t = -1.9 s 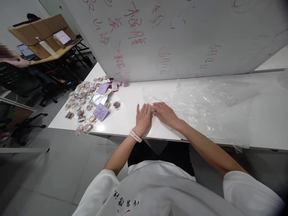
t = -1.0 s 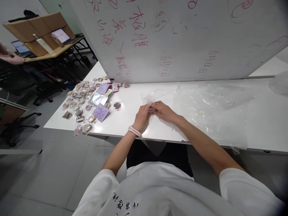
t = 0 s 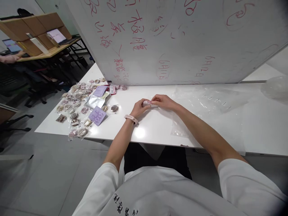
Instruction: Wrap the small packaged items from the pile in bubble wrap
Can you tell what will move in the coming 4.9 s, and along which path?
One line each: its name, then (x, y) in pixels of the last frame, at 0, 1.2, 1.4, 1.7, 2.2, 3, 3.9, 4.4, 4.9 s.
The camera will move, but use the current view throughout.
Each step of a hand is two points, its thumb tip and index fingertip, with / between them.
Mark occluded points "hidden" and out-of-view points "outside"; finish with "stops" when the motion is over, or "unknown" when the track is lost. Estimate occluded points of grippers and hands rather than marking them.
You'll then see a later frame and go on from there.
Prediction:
small red and white box: (148, 103) hidden hidden hidden (254, 84) stops
clear plastic wrap sheet: (148, 103) hidden hidden hidden (254, 83) stops
clear plastic wrap sheet: (205, 117) (205, 117) (205, 117) (205, 117) (174, 121) (164, 116) stops
clear plastic sheet with black marks: (217, 100) (217, 100) (217, 100) (217, 100) (217, 99) (215, 98) (218, 112) stops
left hand: (151, 106)/(150, 103) (153, 100)/(151, 100) (153, 100)/(151, 100) (153, 100)/(151, 100) (156, 106)/(155, 104) (142, 98)/(143, 99) (118, 96)/(118, 93) (116, 88)/(116, 81) (118, 90)/(116, 85)

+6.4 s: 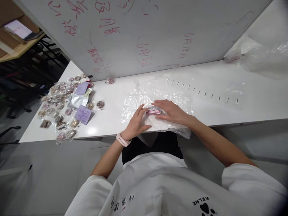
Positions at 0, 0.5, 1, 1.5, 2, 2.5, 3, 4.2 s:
small red and white box: (154, 110) (153, 111) (153, 111) (151, 113) (151, 113) (156, 113) (153, 113) (149, 104)
left hand: (152, 127)/(150, 109) (133, 118)/(139, 116) (132, 115)/(131, 117) (131, 112)/(130, 117) (130, 110)/(130, 112) (149, 117)/(154, 114) (151, 115)/(151, 111) (130, 107)/(131, 105)
right hand: (156, 117)/(151, 105) (185, 131)/(176, 127) (199, 122)/(188, 119) (155, 120)/(153, 113) (153, 114)/(152, 114) (158, 113)/(163, 115) (170, 106)/(170, 108) (156, 101)/(150, 102)

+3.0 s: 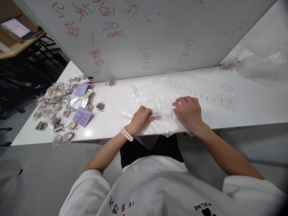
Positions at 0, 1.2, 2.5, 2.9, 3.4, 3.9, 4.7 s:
small red and white box: (154, 115) (150, 106) (156, 106) (153, 106) (150, 107) (151, 105) (151, 95)
clear plastic wrap sheet: (154, 105) (153, 102) (152, 99) (151, 100) (150, 101) (151, 101) (151, 94)
left hand: (152, 117)/(152, 114) (132, 109)/(133, 107) (153, 108)/(156, 109) (151, 110)/(155, 107) (146, 109)/(146, 108) (149, 109)/(151, 105) (146, 93)/(148, 92)
right hand: (171, 109)/(171, 111) (157, 103)/(151, 104) (163, 112)/(158, 101) (156, 112)/(149, 105) (156, 111)/(149, 106) (154, 108)/(150, 105) (150, 96)/(151, 95)

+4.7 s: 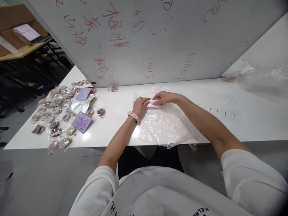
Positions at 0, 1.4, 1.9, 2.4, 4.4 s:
small red and white box: (153, 103) (251, 60) hidden hidden (229, 75)
clear plastic wrap sheet: (153, 102) (252, 59) hidden hidden (229, 73)
large clear plastic wrap sheet: (163, 126) (163, 126) (163, 126) (163, 126) (148, 116)
left hand: (148, 101)/(150, 99) (149, 100)/(148, 97) (149, 101)/(149, 98) (150, 101)/(149, 99) (138, 118)/(134, 109)
right hand: (152, 105)/(153, 103) (254, 50)/(249, 56) unknown

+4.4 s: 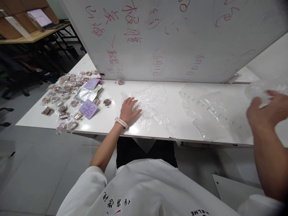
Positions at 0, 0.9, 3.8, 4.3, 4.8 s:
large clear plastic wrap sheet: (151, 111) (156, 124) (148, 118) stops
silver foil pouch: hidden hidden (91, 90) (91, 78) (124, 70)
purple sachet: (92, 83) (92, 83) (92, 83) (105, 80) (113, 92)
left hand: (142, 111)/(139, 103) (115, 143)/(112, 145) (89, 79)/(87, 78) (87, 70)/(79, 71) (118, 65)/(106, 62)
right hand: (254, 103)/(237, 90) (203, 141)/(202, 141) (167, 101)/(167, 97) (167, 101)/(167, 97) (160, 101)/(162, 84)

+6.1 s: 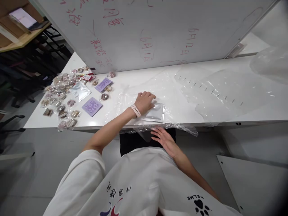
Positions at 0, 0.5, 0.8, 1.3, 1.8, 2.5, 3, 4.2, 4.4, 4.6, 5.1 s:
large clear plastic wrap sheet: (155, 105) (153, 106) (152, 105) (152, 105) (151, 101) (149, 101) (150, 100) (150, 104) (149, 105) (150, 103) (159, 103)
silver foil pouch: (152, 112) (148, 112) (148, 112) (148, 110) (148, 109) (148, 108) (148, 110) (144, 106) (146, 107) (147, 107) (151, 108)
left hand: (154, 104)/(155, 102) (132, 129)/(134, 126) (127, 113)/(127, 116) (135, 116)/(138, 109) (146, 113)/(143, 108) (157, 119)/(154, 107) (155, 117)/(154, 107) (137, 114)/(137, 108) (124, 114)/(128, 113) (129, 101)/(130, 100) (147, 110)/(150, 101)
right hand: (160, 133)/(155, 128) (161, 127)/(158, 133) (164, 119)/(157, 119) (153, 121)/(151, 110) (159, 111)/(154, 109) (144, 92)/(143, 91) (146, 73)/(146, 73) (146, 114)/(142, 105) (143, 116)/(140, 107) (143, 117)/(140, 107) (165, 123)/(160, 119)

